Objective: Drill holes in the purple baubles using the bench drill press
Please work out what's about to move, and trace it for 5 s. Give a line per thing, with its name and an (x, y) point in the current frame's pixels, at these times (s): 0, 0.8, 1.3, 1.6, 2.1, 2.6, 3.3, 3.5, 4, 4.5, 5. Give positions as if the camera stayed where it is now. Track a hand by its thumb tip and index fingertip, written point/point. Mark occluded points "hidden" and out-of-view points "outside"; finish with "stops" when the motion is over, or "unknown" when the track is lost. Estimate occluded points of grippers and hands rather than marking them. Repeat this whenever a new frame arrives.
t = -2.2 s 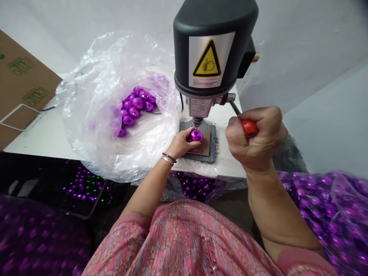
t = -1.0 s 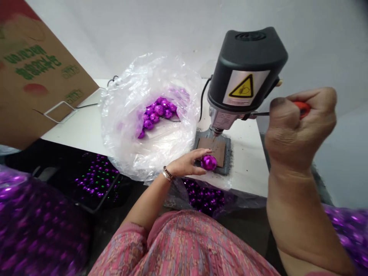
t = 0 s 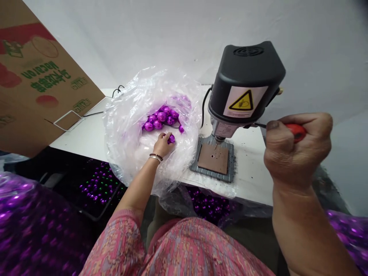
drill press lever with red knob: (294, 133) (292, 134) (302, 75) (306, 76) (304, 76) (306, 76) (307, 75) (305, 80) (283, 145) (271, 156) (268, 159)
purple bauble: (171, 139) (188, 142) (207, 151) (209, 152) (208, 150) (210, 149) (213, 152) stops
left hand: (173, 144)/(172, 134) (193, 152)/(190, 130) (210, 156)/(204, 145) (212, 157)/(208, 145) (212, 155)/(208, 144) (214, 155)/(211, 144) (214, 160)/(214, 144) stops
right hand: (269, 124)/(278, 126) (270, 122)/(276, 127) (288, 69)/(297, 82) (291, 67)/(306, 80) (286, 63)/(307, 79) (284, 63)/(306, 80) (284, 66)/(307, 79) (281, 70)/(306, 81) (269, 136)/(271, 138) (257, 149)/(261, 146) (258, 150)/(261, 150)

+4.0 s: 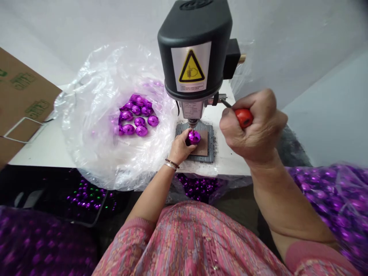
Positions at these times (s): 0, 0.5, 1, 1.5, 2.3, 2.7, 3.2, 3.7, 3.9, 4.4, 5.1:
drill press lever with red knob: (243, 117) (236, 131) (233, 134) (254, 94) (255, 97) (253, 98) (250, 97) (250, 99) stops
purple bauble: (141, 131) (141, 131) (141, 131) (141, 131) (145, 130) (159, 145) (184, 142) (183, 145) (114, 141) hidden hidden
purple bauble: (129, 130) (129, 130) (129, 130) (129, 130) (129, 130) (129, 130) (129, 130) (129, 130) (129, 130) (129, 130) (141, 131)
left hand: (194, 145)/(192, 129) (195, 145)/(193, 130) (195, 146)/(193, 129) (193, 147)/(192, 131) (149, 129)/(142, 128) (161, 156)/(157, 131) (185, 145)/(181, 135) (179, 139)/(185, 141) (94, 147)/(120, 139) (135, 133)/(131, 125) (137, 136)/(129, 127)
right hand: (229, 110)/(233, 112) (223, 126)/(226, 122) (223, 127)/(225, 127) (234, 93)/(238, 99) (232, 90)/(239, 96) (232, 90)/(243, 95) (231, 84)/(237, 93) (231, 89)/(239, 95) (229, 94)/(239, 96) (228, 97)/(239, 98) (228, 97)/(240, 98)

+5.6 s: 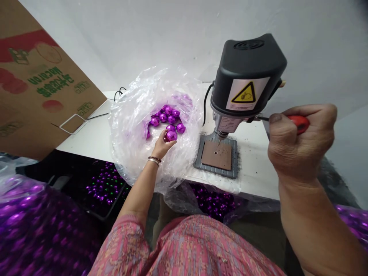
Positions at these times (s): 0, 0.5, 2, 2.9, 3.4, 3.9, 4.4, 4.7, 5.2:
drill press lever with red knob: (298, 124) (307, 101) (312, 86) (273, 149) (265, 155) (303, 116) (299, 120) (303, 115) (313, 71)
purple bauble: (171, 136) (206, 155) (219, 147) (219, 148) (219, 149) (222, 166) hidden hidden hidden
purple bauble: (171, 128) (171, 128) (171, 128) (171, 128) (171, 128) (171, 128) (172, 127) (180, 127) (213, 148)
left hand: (175, 140)/(170, 129) (211, 165)/(204, 144) (224, 155)/(219, 145) (223, 155)/(219, 146) (223, 156)/(220, 145) (213, 177)/(215, 157) (173, 134)/(173, 124) (183, 131)/(183, 125) (215, 151)/(212, 146)
right hand: (273, 116)/(283, 117) (283, 91)/(295, 100) (287, 78)/(308, 85) (260, 142)/(261, 140) (256, 146)/(257, 146) (279, 109)/(281, 112) (275, 112)/(280, 117) (279, 107)/(281, 113) (287, 68)/(306, 80)

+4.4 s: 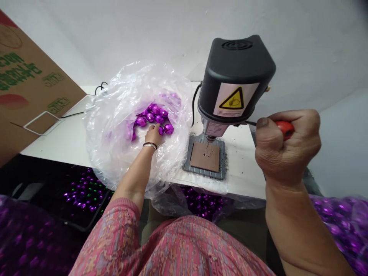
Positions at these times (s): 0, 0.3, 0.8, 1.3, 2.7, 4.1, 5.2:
drill press lever with red knob: (283, 129) (287, 124) (296, 80) (294, 74) (257, 156) (282, 132) (286, 94)
purple bauble: (160, 130) (165, 130) (199, 150) (205, 150) (207, 150) hidden hidden
purple bauble: (168, 129) (168, 129) hidden hidden hidden hidden (200, 149)
left hand: (161, 136)/(161, 126) (170, 135)/(170, 128) (204, 154)/(200, 149) (208, 158)/(205, 143) (208, 159)/(206, 143) (178, 129)/(176, 127) (205, 151)/(198, 146)
right hand: (261, 120)/(265, 124) (264, 115)/(266, 120) (272, 75)/(289, 89) (275, 67)/(290, 83) (245, 149)/(248, 147) (259, 124)/(266, 127) (263, 87)/(283, 98)

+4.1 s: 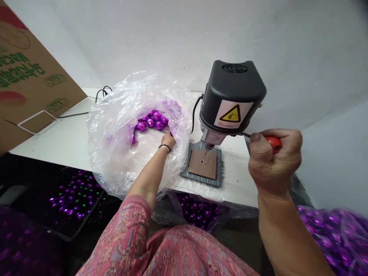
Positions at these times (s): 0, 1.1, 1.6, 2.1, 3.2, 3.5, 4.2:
drill press lever with red knob: (273, 143) (276, 111) (278, 100) (281, 105) (256, 160) (253, 164) (262, 160)
purple bauble: hidden (197, 155) (203, 158) stops
left hand: (178, 135)/(175, 133) (203, 158)/(196, 152) (205, 166)/(204, 150) (210, 163)/(203, 149) (210, 164)/(203, 150) (209, 164)/(203, 151) (209, 165)/(204, 153)
right hand: (254, 135)/(260, 138) (257, 103)/(274, 114) (261, 91)/(280, 104) (261, 97)/(280, 108) (243, 153)/(245, 150) (241, 157)/(244, 155) (251, 151)/(252, 152)

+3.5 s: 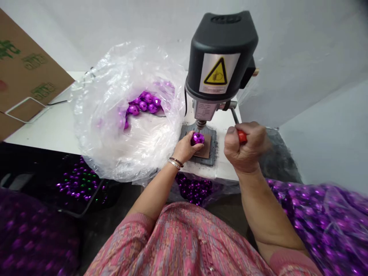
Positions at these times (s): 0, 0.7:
drill press lever with red knob: (241, 136) (250, 130)
right hand: (230, 130)/(233, 128) (239, 121)/(240, 123)

